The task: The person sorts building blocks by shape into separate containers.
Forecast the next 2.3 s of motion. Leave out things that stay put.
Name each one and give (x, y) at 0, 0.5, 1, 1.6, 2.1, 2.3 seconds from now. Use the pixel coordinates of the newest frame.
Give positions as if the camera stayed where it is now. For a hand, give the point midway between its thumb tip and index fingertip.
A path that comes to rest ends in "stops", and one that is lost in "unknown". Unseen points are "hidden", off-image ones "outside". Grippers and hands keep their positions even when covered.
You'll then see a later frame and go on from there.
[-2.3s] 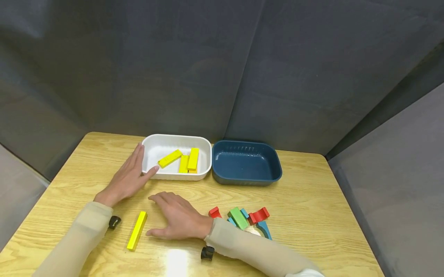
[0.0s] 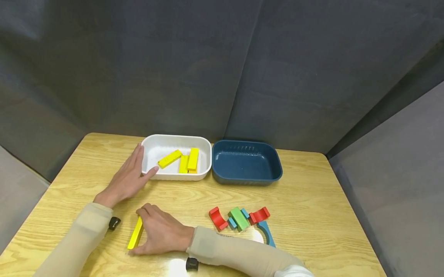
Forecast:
long yellow rectangular block: (136, 232) (142, 227) (153, 216) (162, 203) (169, 182) (172, 171)
right hand: (143, 229) (148, 224) (158, 214) (167, 201) (174, 182) (178, 172)

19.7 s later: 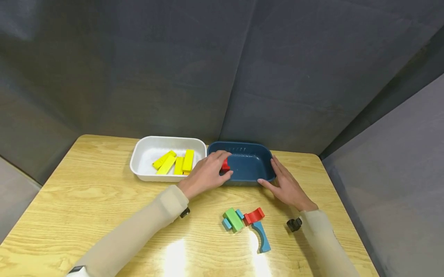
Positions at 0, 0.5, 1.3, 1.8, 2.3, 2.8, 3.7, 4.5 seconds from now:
green block: (234, 220) (234, 220) (234, 220) (234, 220) (236, 220) (236, 220) (237, 218) (236, 207)
left hand: (238, 163) (238, 175) (245, 201) (244, 212) (242, 216) (241, 219) (240, 218) (243, 206)

